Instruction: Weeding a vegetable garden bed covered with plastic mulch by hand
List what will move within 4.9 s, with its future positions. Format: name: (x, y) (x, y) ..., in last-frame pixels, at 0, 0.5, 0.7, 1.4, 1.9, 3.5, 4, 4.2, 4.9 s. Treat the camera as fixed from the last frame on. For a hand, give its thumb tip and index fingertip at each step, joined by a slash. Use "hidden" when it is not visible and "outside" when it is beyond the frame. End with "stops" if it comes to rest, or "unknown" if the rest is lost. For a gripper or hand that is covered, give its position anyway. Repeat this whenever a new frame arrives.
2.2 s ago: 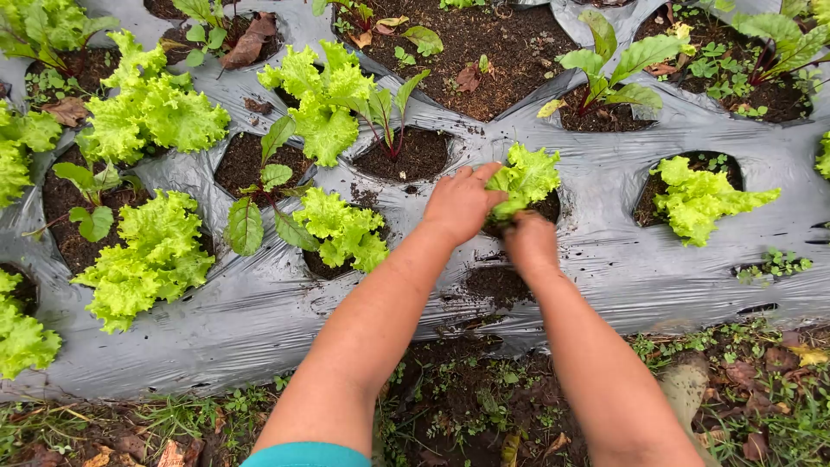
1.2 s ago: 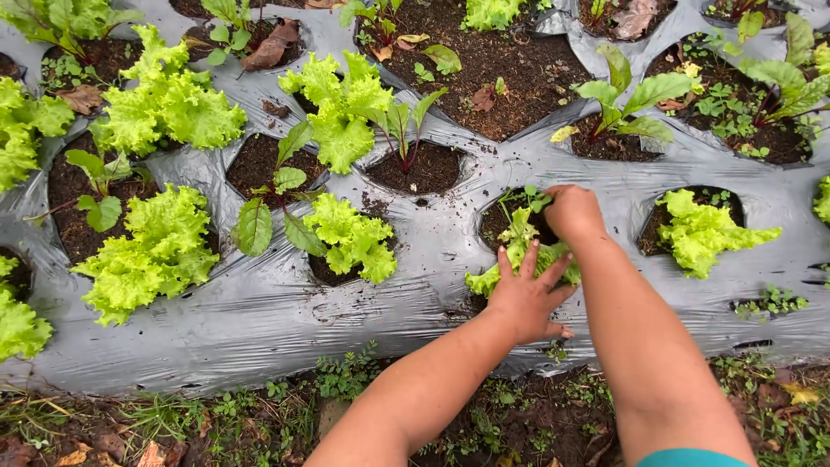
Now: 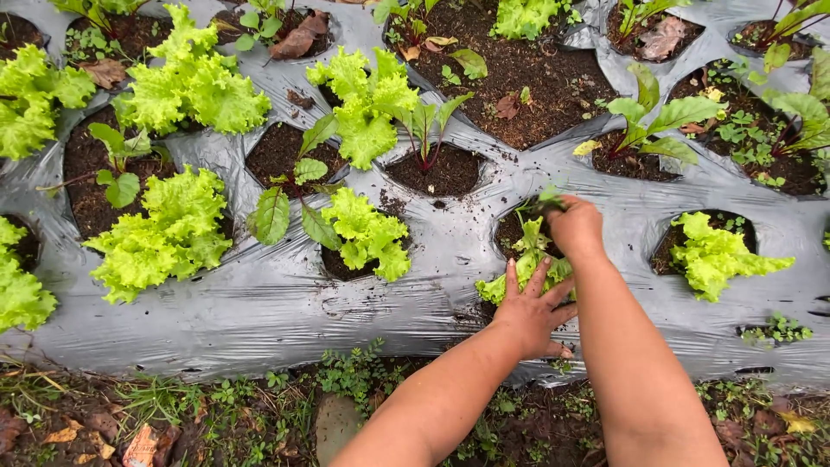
small bunch of weeds with soil: (545, 202) (521, 212) (514, 206) (538, 215) (590, 204) hidden hidden hidden hidden
left hand: (571, 356)/(577, 306) (557, 358)/(569, 320) (503, 310)/(499, 298) (495, 242)/(491, 247) (517, 238)/(516, 247) (519, 338)/(516, 337) unknown
right hand: (550, 215)/(549, 208) (523, 236)/(521, 225) (515, 218)/(518, 210) (535, 227)/(541, 215) (586, 229)/(581, 215) unknown

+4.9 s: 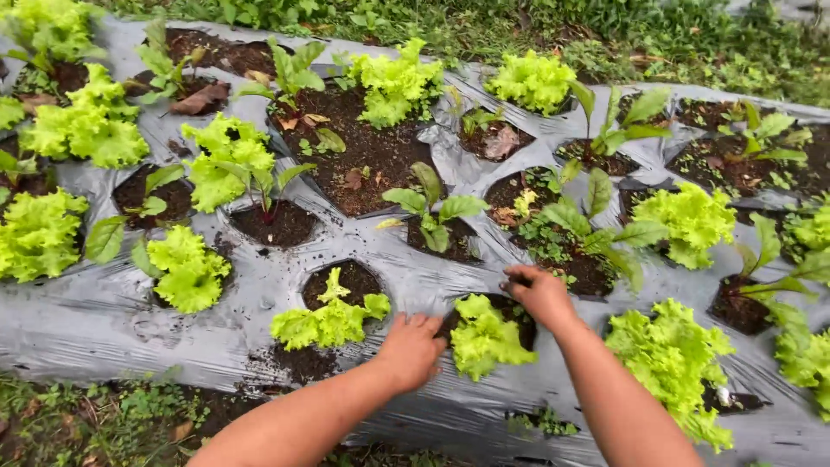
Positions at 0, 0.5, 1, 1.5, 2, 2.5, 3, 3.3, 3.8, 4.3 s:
clump of small-leaved green weeds: (543, 423) (543, 423) (543, 423) (543, 423) (543, 423) (535, 410) (552, 412) (535, 405) (537, 401) (523, 414)
left hand: (440, 370)/(439, 348) (450, 359)/(463, 321) (452, 361)/(464, 318) (450, 366)/(459, 320) (468, 402)/(477, 350) (520, 421)/(518, 414) (525, 412)/(520, 420) (516, 413)/(514, 418) (520, 397)/(528, 389) (506, 417)/(509, 409)
right hand: (504, 286)/(506, 273) (486, 240)/(485, 236) (455, 239)/(456, 233) (555, 314)/(552, 302) (570, 370)/(564, 362) (547, 416)/(541, 410) (560, 432)/(572, 414) (536, 416)/(542, 406) (538, 418)/(545, 400) (527, 435)/(534, 427)

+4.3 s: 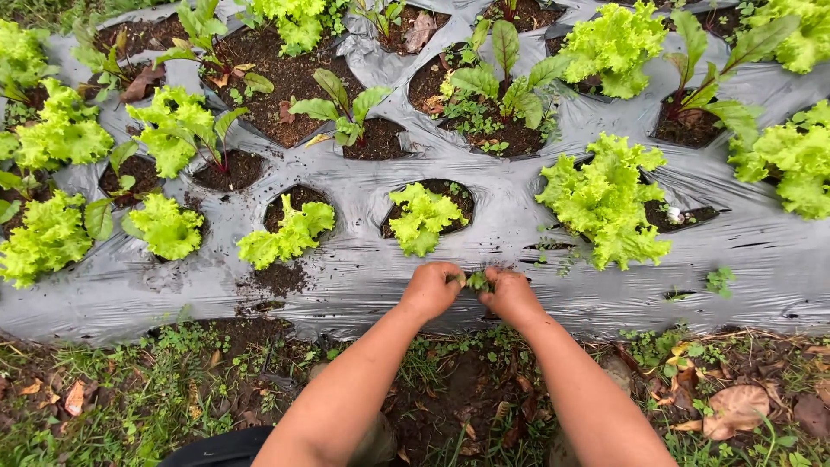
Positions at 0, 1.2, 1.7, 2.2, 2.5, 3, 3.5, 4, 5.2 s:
clump of small-leaved green weeds: (477, 280) (622, 233) (549, 253) (553, 252) (540, 253) (529, 250) (494, 209) hidden hidden
left hand: (458, 285)/(462, 279) (541, 238)/(545, 220) (533, 223)/(534, 228) (484, 316)/(490, 316) (480, 326)/(475, 325) (443, 353)/(443, 357) (458, 260)/(474, 246) (428, 248)/(431, 218) (426, 248)/(421, 225)
right hand: (484, 298)/(490, 290) (610, 235)/(603, 224) (546, 263)/(554, 247) (560, 250)/(559, 243) (541, 265)/(546, 254) (526, 259)/(519, 256) (495, 212)/(490, 200) (466, 196)/(465, 189) (433, 195)/(435, 185)

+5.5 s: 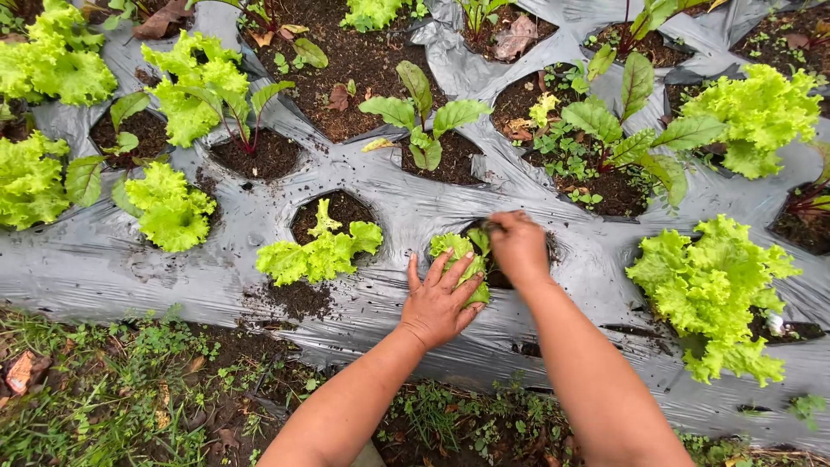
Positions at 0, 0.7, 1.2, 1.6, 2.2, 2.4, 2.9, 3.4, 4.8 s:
left hand: (480, 304)/(480, 277) (487, 239)/(489, 244) (517, 237)/(515, 233) (518, 241)/(518, 235) (523, 254)/(533, 229) (469, 227)/(476, 207) (430, 265)/(442, 245) (424, 270)/(440, 244) (421, 267)/(440, 241)
right hand: (491, 225)/(488, 223) (489, 286)/(483, 276) (478, 277)/(488, 260) (476, 279)/(477, 281) (474, 277)/(479, 274) (486, 264)/(482, 259) (461, 276)/(465, 252) (446, 268)/(457, 233) (537, 264)/(528, 257)

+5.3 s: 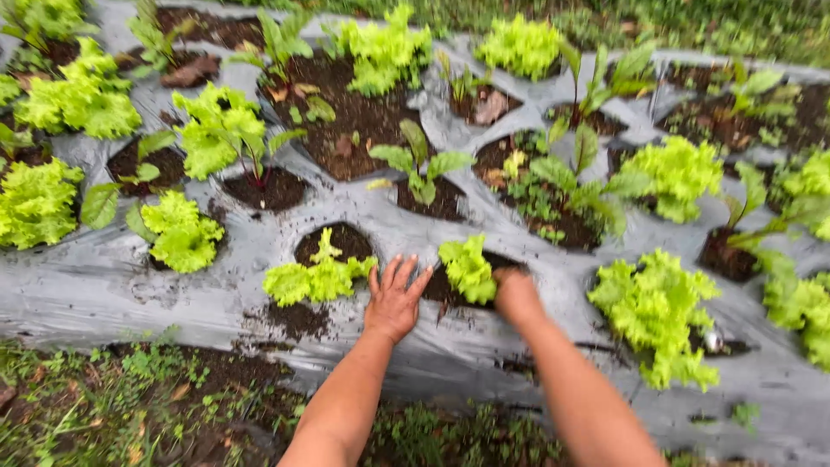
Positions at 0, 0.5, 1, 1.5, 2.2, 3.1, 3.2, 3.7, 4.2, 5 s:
weed sprigs with muddy roots: hidden hidden hidden hidden (607, 229) (598, 236) (597, 237) (621, 204) hidden hidden
left hand: (413, 292)/(430, 269) (413, 298)/(437, 271) (491, 288)/(503, 256) (571, 317)/(579, 286) (592, 294)/(576, 262) (586, 296)/(575, 262) (583, 298)/(574, 263) (584, 300)/(574, 267) (581, 301)/(571, 268) (577, 307)/(569, 271)
right hand: (504, 288)/(493, 283) (513, 451)/(503, 432) (651, 277)/(645, 263) (590, 237)/(581, 234) (614, 238)/(606, 228) (600, 250)/(584, 229) (602, 246)/(586, 227) (612, 214)/(607, 203) (560, 205)/(556, 195) (540, 236)/(538, 228)

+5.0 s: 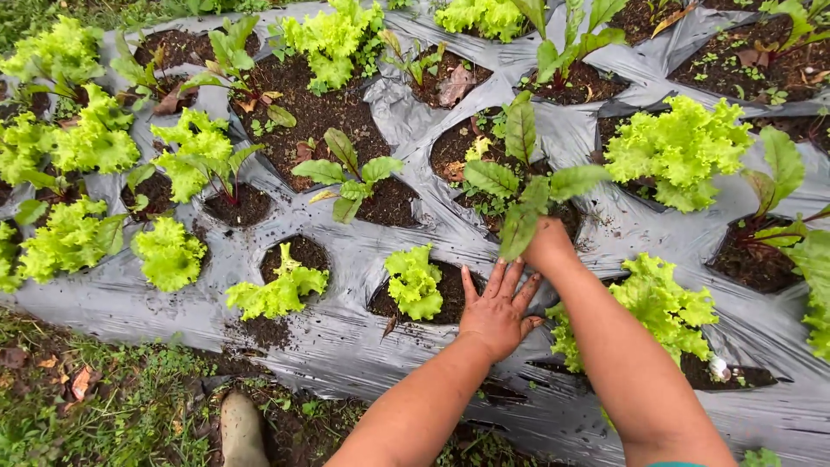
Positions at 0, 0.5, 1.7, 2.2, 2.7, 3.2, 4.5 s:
weed sprigs with muddy roots: hidden (536, 221) (540, 233) stops
left hand: (541, 318)/(538, 275) (501, 249)/(497, 234) (507, 210)/(489, 183) (510, 209)/(489, 179) (501, 209)/(481, 190) (495, 204)/(478, 199) (482, 204)/(474, 207)

